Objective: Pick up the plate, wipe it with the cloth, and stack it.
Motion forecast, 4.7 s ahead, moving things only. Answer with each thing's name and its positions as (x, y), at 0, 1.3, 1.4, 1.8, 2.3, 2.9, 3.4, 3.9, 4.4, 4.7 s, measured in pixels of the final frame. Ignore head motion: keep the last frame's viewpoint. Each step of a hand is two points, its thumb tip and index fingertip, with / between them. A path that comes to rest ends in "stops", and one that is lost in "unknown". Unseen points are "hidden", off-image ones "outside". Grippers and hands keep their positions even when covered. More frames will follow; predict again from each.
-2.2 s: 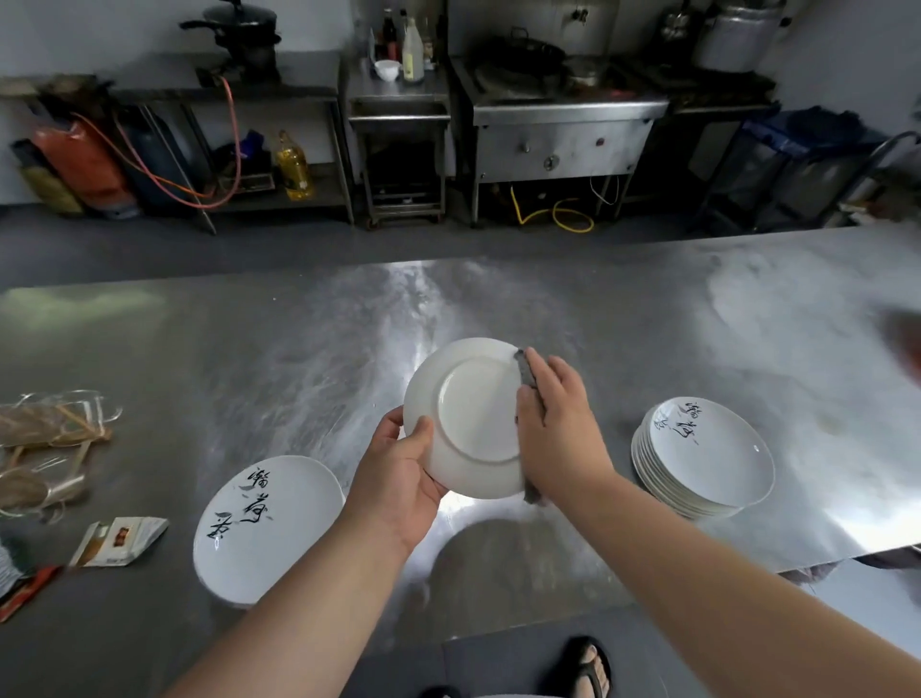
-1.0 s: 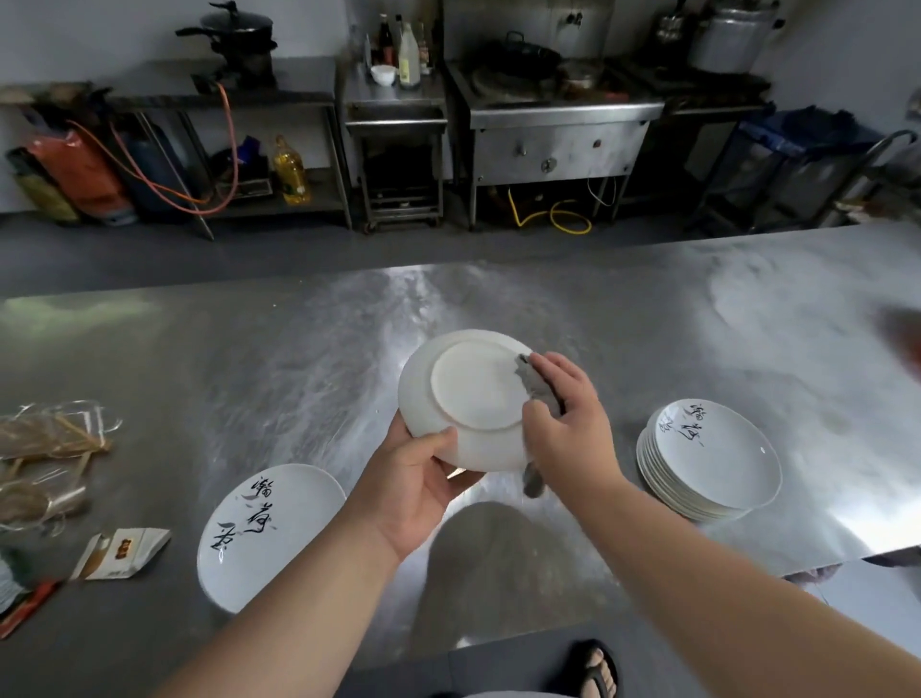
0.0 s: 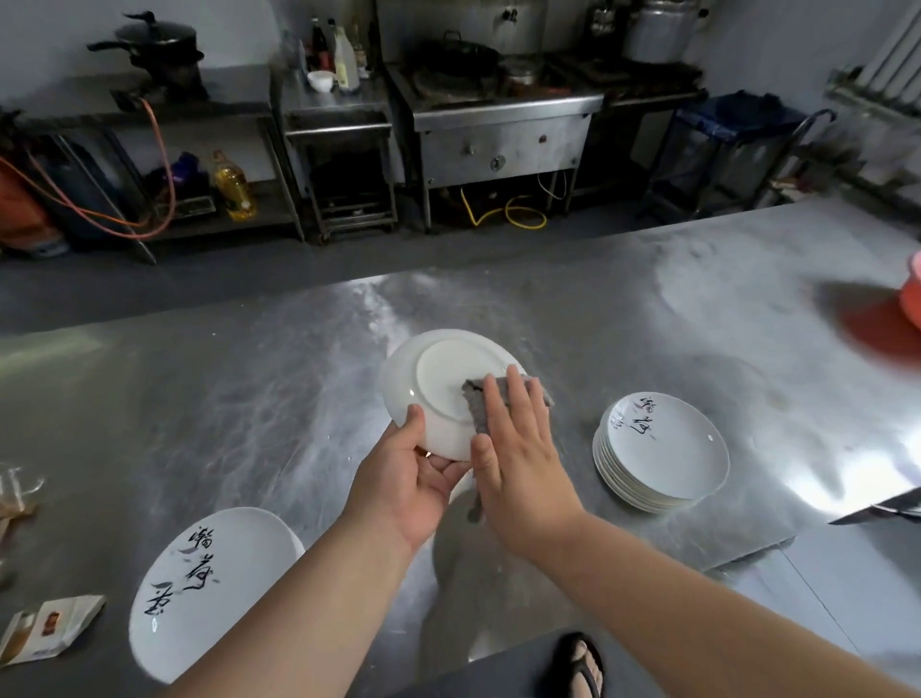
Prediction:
white plate with black calligraphy: (453, 394) (685, 432) (681, 444) (670, 440) stops
white plate with black calligraphy: (216, 593) (216, 593) (216, 593) (216, 593) (216, 593) (216, 593) (238, 581) (261, 551) (443, 504) (487, 535)
gray cloth: (494, 414) (757, 445) (750, 448) (736, 460) (748, 434) (484, 452) (302, 547) (327, 537) (508, 482) (546, 506)
left hand: (418, 409)/(443, 397) (629, 429)/(645, 413) (620, 430)/(632, 427) (618, 411)/(618, 408) (615, 408)/(606, 403) (335, 519)/(333, 520) (122, 652)/(111, 670) (153, 598)/(129, 635) (381, 523)/(362, 543) (441, 557)/(429, 581)
right hand: (477, 432)/(487, 378) (740, 428)/(734, 407) (739, 433)/(725, 407) (723, 441)/(719, 426) (735, 427)/(752, 438) (465, 462)/(475, 456) (273, 544)/(292, 541) (307, 525)/(319, 521) (497, 483)/(499, 479) (535, 497)/(544, 500)

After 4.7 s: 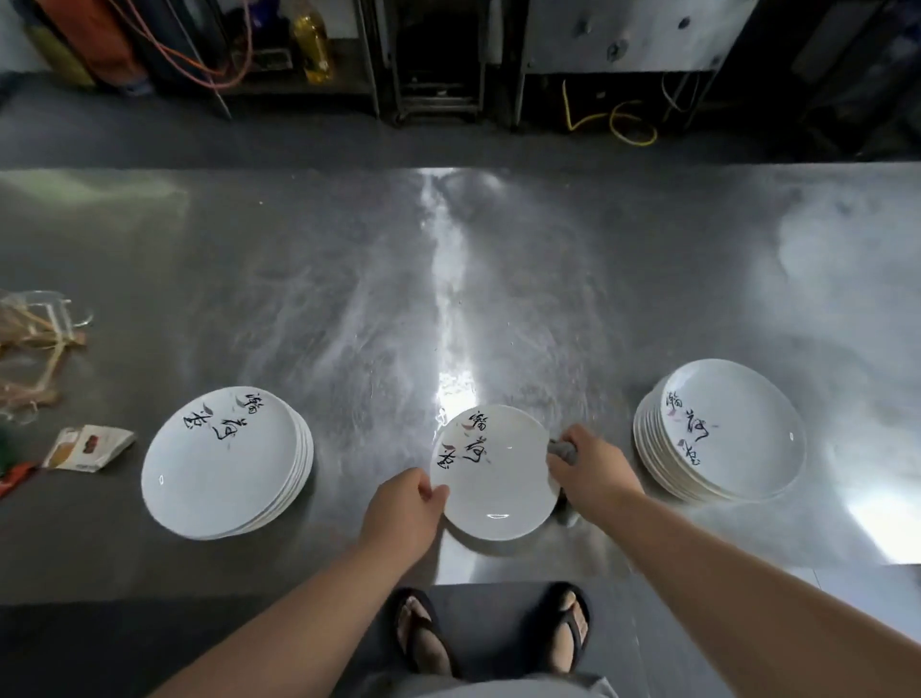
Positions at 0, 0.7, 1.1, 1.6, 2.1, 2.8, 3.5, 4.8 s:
gray cloth: (564, 465) (506, 440) (498, 487) (507, 446) (532, 464) (537, 470) (481, 417) (522, 416)
left hand: (441, 485)/(423, 504) (463, 502)/(446, 439) (465, 506)/(448, 441) (461, 504)/(444, 439) (458, 503)/(442, 439) (454, 503)/(443, 437) (457, 501)/(441, 436) (457, 506)/(444, 474)
right hand: (555, 452)/(564, 458) (496, 490)/(489, 441) (475, 557)/(470, 495) (488, 509)/(492, 448) (499, 525)/(508, 459) (518, 528)/(521, 464) (456, 471)/(469, 413) (493, 462)/(512, 413)

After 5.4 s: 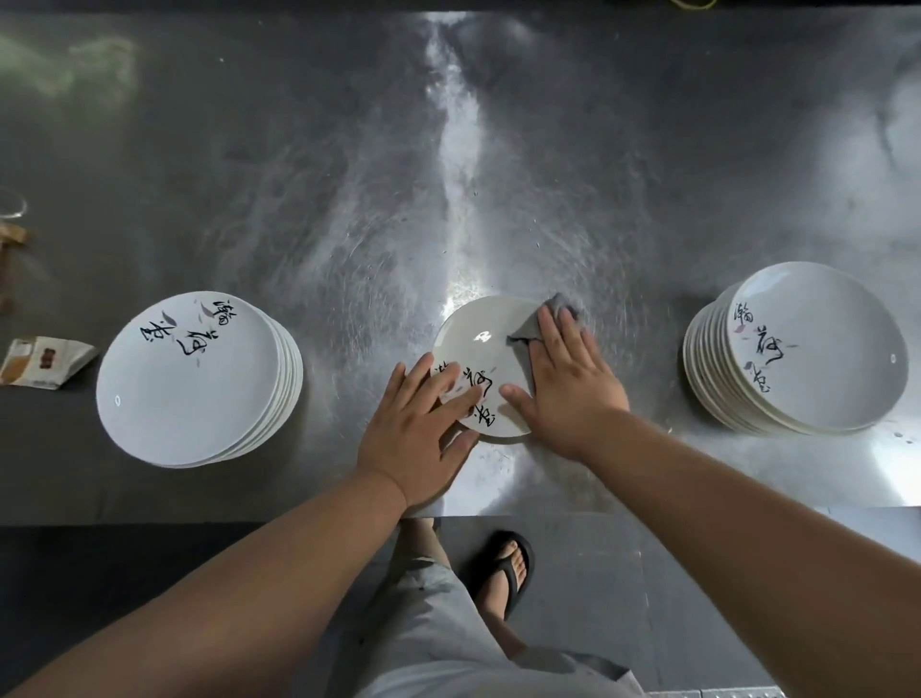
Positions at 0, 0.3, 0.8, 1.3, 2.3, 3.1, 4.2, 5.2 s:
white plate with black calligraphy: (501, 368) (500, 368) (491, 371) (487, 375) (484, 342) (556, 396) (618, 426) (670, 390)
gray cloth: (543, 331) (536, 401) (515, 424) (537, 405) (587, 374) (634, 320) (694, 390) (743, 293)
left hand: (469, 425)/(474, 385) (473, 431)/(473, 394) (472, 429)/(464, 387) (473, 435)/(465, 394) (430, 326)/(421, 303) (509, 383)/(518, 340) (548, 407)/(560, 362) (591, 369)/(608, 316)
right hand: (503, 380)/(539, 324) (495, 449)/(526, 386) (481, 486)/(504, 418) (522, 462)/(528, 406) (580, 334)/(578, 340) (543, 451)/(594, 284) (698, 464)/(681, 305) (755, 324)/(759, 218)

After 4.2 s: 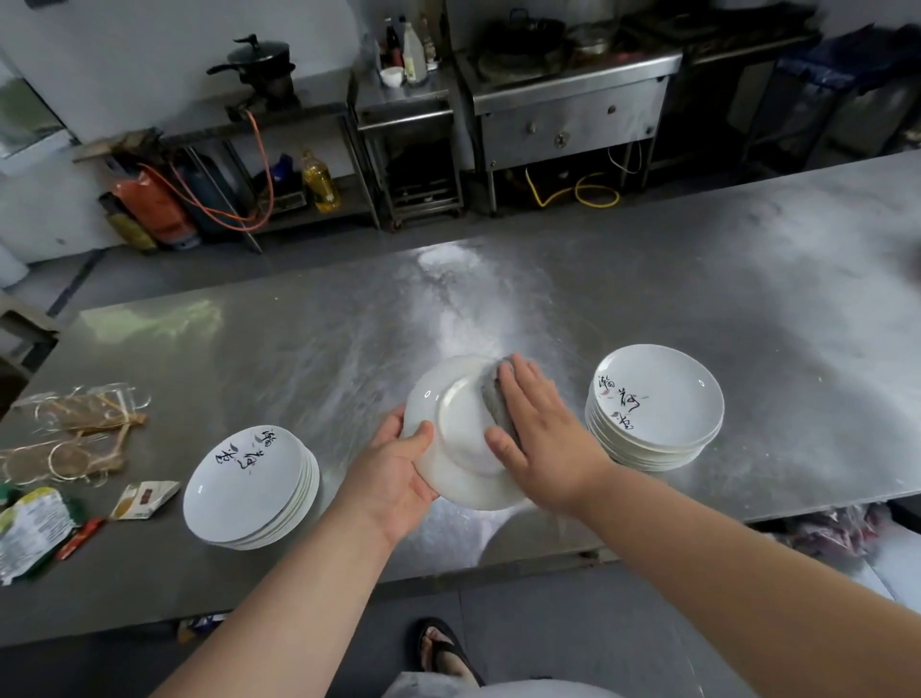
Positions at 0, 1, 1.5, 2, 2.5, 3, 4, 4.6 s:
white plate with black calligraphy: (476, 432) (486, 404) (462, 374) (469, 382) (455, 390) (466, 379) (456, 365) (563, 388)
gray cloth: (499, 400) (514, 352) (510, 377) (504, 392) (496, 396) (527, 371) (490, 385) (634, 421)
left hand: (434, 425)/(437, 401) (442, 395)/(444, 370) (419, 376)/(416, 351) (439, 394)/(431, 368) (408, 385)/(419, 364) (446, 395)/(436, 357) (412, 346)/(424, 333) (484, 316)/(528, 338)
right hand: (484, 423)/(500, 366) (511, 362)/(518, 320) (480, 413)/(504, 356) (499, 387)/(515, 353) (460, 422)/(501, 369) (520, 375)/(532, 332) (490, 348)/(490, 350) (626, 365)/(614, 389)

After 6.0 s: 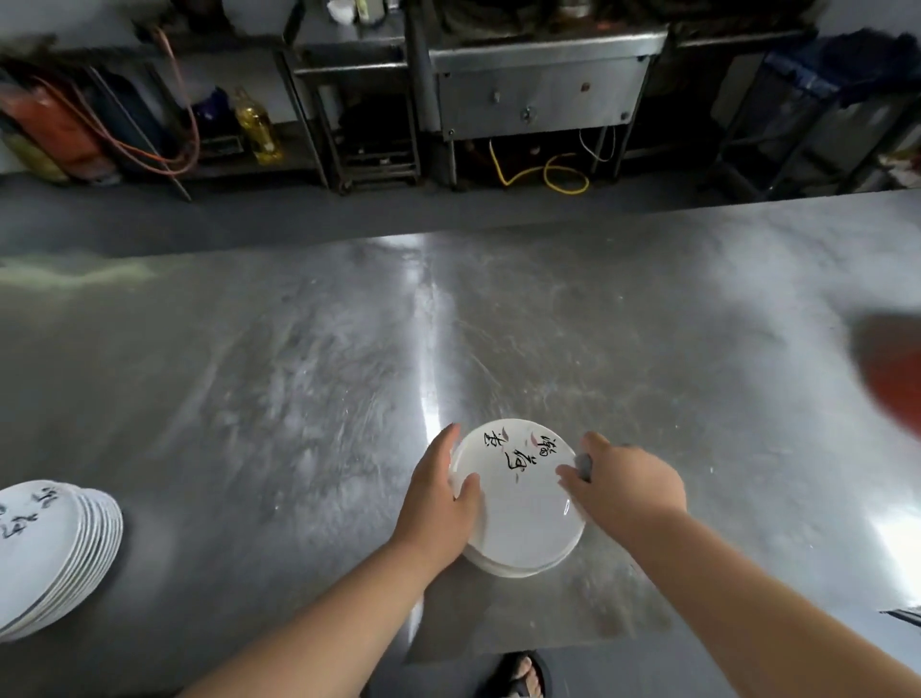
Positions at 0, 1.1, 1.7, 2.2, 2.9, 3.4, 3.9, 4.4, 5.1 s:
white plate with black calligraphy: (517, 492) hidden (484, 492) stops
white plate with black calligraphy: (22, 554) (41, 554) (89, 514) (294, 526) (317, 538) stops
gray cloth: (583, 466) (59, 522) (125, 504) (336, 516) (308, 485) (285, 543) (299, 557) (313, 527) (335, 517)
left hand: (469, 473)/(453, 424) outside outside (205, 532)/(188, 552) (265, 581)/(258, 518) (270, 582)/(260, 518) (277, 583)/(264, 519) (273, 581)/(259, 517) (268, 578)/(258, 520)
right hand: (566, 462)/(587, 464) (52, 525)/(67, 523) (115, 501)/(119, 498) (329, 516)/(329, 512) (280, 532)/(302, 486) (244, 607)/(263, 540) (273, 622)/(278, 555) (265, 601)/(286, 521) (295, 576)/(324, 504)

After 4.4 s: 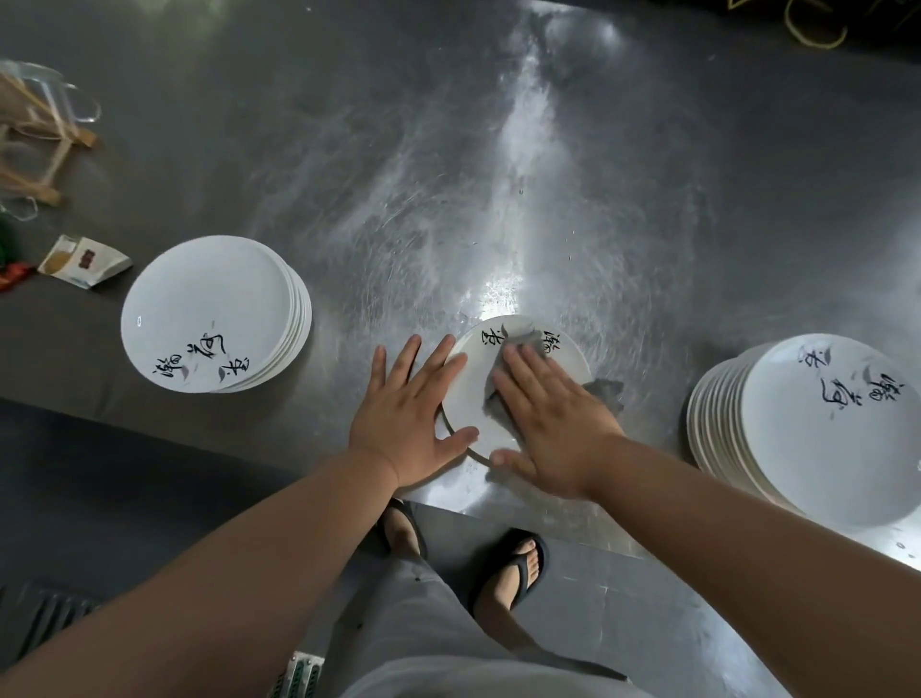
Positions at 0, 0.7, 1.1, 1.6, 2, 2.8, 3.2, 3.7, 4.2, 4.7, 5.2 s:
white plate with black calligraphy: (517, 390) (513, 389) (512, 391) (509, 389) (510, 388) (504, 363) (495, 373) (474, 359) (473, 357) (475, 343) (476, 342)
gray cloth: (540, 386) (570, 384) (574, 399) (552, 353) (566, 394) (546, 318) (574, 366) (549, 381) (538, 359) (529, 407) (533, 403)
left hand: (475, 425)/(458, 351) (466, 419)/(455, 353) (462, 419)/(455, 354) (464, 418)/(455, 353) (469, 423)/(452, 358) (466, 419)/(474, 371) (468, 433)/(471, 395) (474, 423)/(466, 373) (467, 420)/(460, 367) (453, 406)/(459, 379) (452, 407)/(457, 382)
right hand: (485, 448)/(497, 366) (526, 434)/(544, 361) (543, 448)/(555, 381) (513, 406)/(531, 334) (523, 438)/(559, 368) (478, 362)/(495, 297) (495, 396)/(528, 327) (477, 414)/(513, 348) (487, 395)/(515, 330) (478, 455)/(498, 384) (498, 419)/(494, 408)

